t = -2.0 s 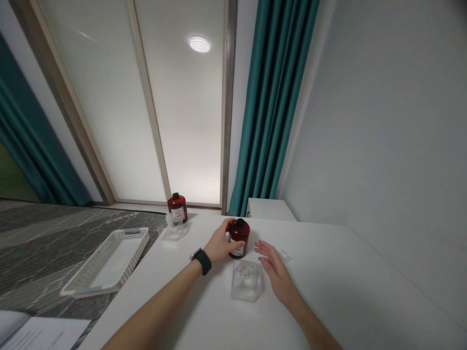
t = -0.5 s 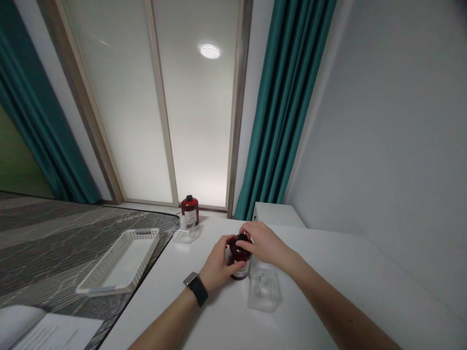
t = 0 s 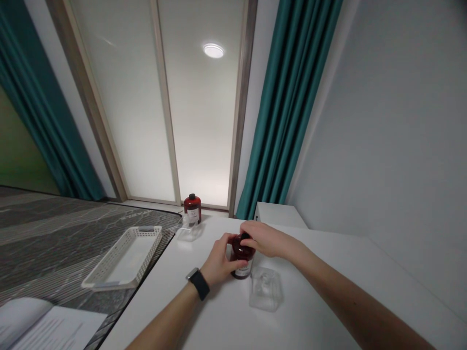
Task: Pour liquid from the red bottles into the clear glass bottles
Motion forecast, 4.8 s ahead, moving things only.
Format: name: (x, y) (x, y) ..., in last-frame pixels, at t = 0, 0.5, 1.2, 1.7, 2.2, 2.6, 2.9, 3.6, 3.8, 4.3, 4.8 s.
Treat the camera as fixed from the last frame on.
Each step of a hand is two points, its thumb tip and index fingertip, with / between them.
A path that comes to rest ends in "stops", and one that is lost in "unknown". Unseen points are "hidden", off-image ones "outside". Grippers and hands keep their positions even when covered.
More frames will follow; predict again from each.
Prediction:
small black bottle cap: (244, 236) (246, 238) (245, 238) (245, 238) (245, 238) (246, 237) (245, 236) (245, 236) (245, 235) (260, 237) (285, 258)
left hand: (244, 262)/(239, 240) (240, 251)/(240, 233) (236, 241)/(236, 229) (234, 243)/(235, 230) (241, 260)/(240, 239) (242, 259)/(240, 238) (241, 259)/(239, 238) (242, 260)/(240, 238) (242, 259)/(240, 238) (242, 258)/(240, 238) (241, 256)/(239, 237)
right hand: (242, 243)/(243, 242) (253, 246)/(244, 230) (250, 256)/(249, 228) (250, 254)/(245, 234) (248, 241)/(244, 225) (247, 242)/(242, 225) (250, 241)/(243, 224) (249, 242)/(243, 223) (249, 241)/(243, 223) (262, 238)/(260, 234) (285, 262)/(281, 252)

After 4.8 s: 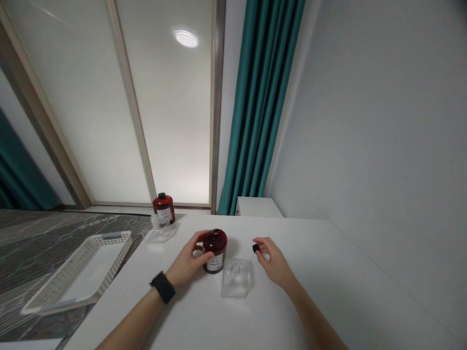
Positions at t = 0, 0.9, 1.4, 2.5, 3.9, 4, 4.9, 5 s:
red bottle with white label: (214, 252) (214, 252) (214, 252) (213, 253) (256, 239) (256, 242) (239, 264) (239, 264)
clear square glass bottle: (236, 278) (236, 278) (236, 278) (236, 278) (234, 277) (230, 272) (214, 251) (214, 251)
left hand: (212, 251)/(211, 234) (212, 252)/(212, 234) (212, 251)/(212, 233) (201, 242)/(200, 227) (225, 295)/(231, 258) (222, 288)/(227, 253) (210, 261)/(209, 238) (211, 261)/(209, 238)
right hand: (255, 252)/(252, 243) (254, 258)/(251, 254) (254, 258)/(248, 250) (220, 258)/(221, 224) (256, 239)/(263, 212) (256, 242)/(264, 214) (238, 271)/(250, 243) (237, 274)/(249, 245)

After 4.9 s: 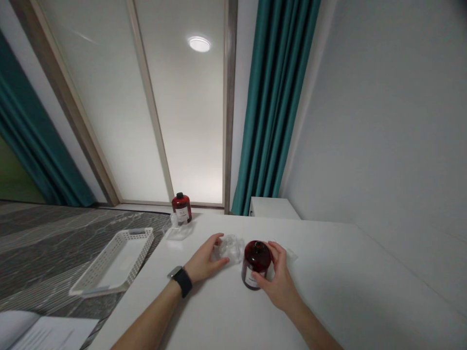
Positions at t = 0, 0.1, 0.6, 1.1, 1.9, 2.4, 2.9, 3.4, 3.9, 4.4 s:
red bottle with white label: (255, 264) (255, 265) (256, 263) (255, 259) (256, 256) (254, 256) (255, 256) (261, 269) (268, 270) (272, 276)
clear square glass bottle: (230, 250) (230, 250) (231, 251) (231, 251) (231, 251) (230, 252) (231, 252) (231, 249) (237, 261) (239, 267)
left hand: (226, 260)/(225, 237) (228, 260)/(225, 237) (230, 261)/(227, 237) (230, 263)/(227, 238) (229, 263)/(228, 238) (228, 263)/(228, 237) (229, 263)/(229, 238) (230, 259)/(228, 233) (238, 276)/(238, 242) (242, 284)/(243, 247)
right hand: (255, 272)/(267, 244) (253, 274)/(266, 246) (249, 272)/(263, 241) (251, 269)/(266, 246) (250, 264)/(264, 239) (251, 265)/(262, 236) (246, 263)/(261, 235) (253, 275)/(263, 241) (267, 288)/(266, 249) (275, 297)/(262, 254)

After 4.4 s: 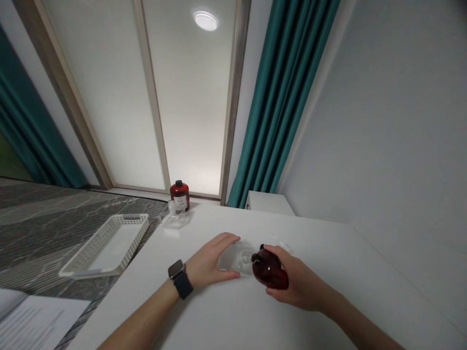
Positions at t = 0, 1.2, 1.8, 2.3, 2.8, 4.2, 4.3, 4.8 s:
red bottle with white label: (270, 269) (277, 270) stops
clear square glass bottle: (238, 259) (245, 269) stops
left hand: (240, 276)/(244, 240) (244, 288)/(245, 256) stops
right hand: (272, 290)/(262, 248) (285, 293)/(264, 249) (288, 290)/(263, 250) stops

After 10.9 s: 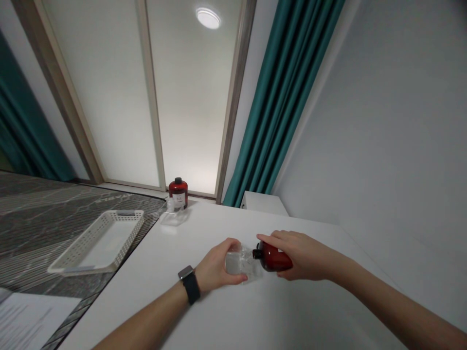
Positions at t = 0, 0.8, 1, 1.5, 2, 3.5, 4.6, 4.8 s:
clear square glass bottle: (243, 263) (244, 264) (244, 263) (245, 266) (246, 268) (247, 276) stops
left hand: (243, 279)/(241, 250) (243, 278)/(242, 250) (243, 279)/(242, 249) (245, 280)/(243, 251) (245, 283)/(244, 252) (250, 283)/(250, 255) stops
right hand: (283, 275)/(258, 238) (283, 275)/(258, 238) (283, 275)/(258, 238) (282, 274)/(258, 241) (281, 276)/(261, 238) (281, 263)/(268, 234) (284, 258)/(263, 237) (285, 257)/(264, 238)

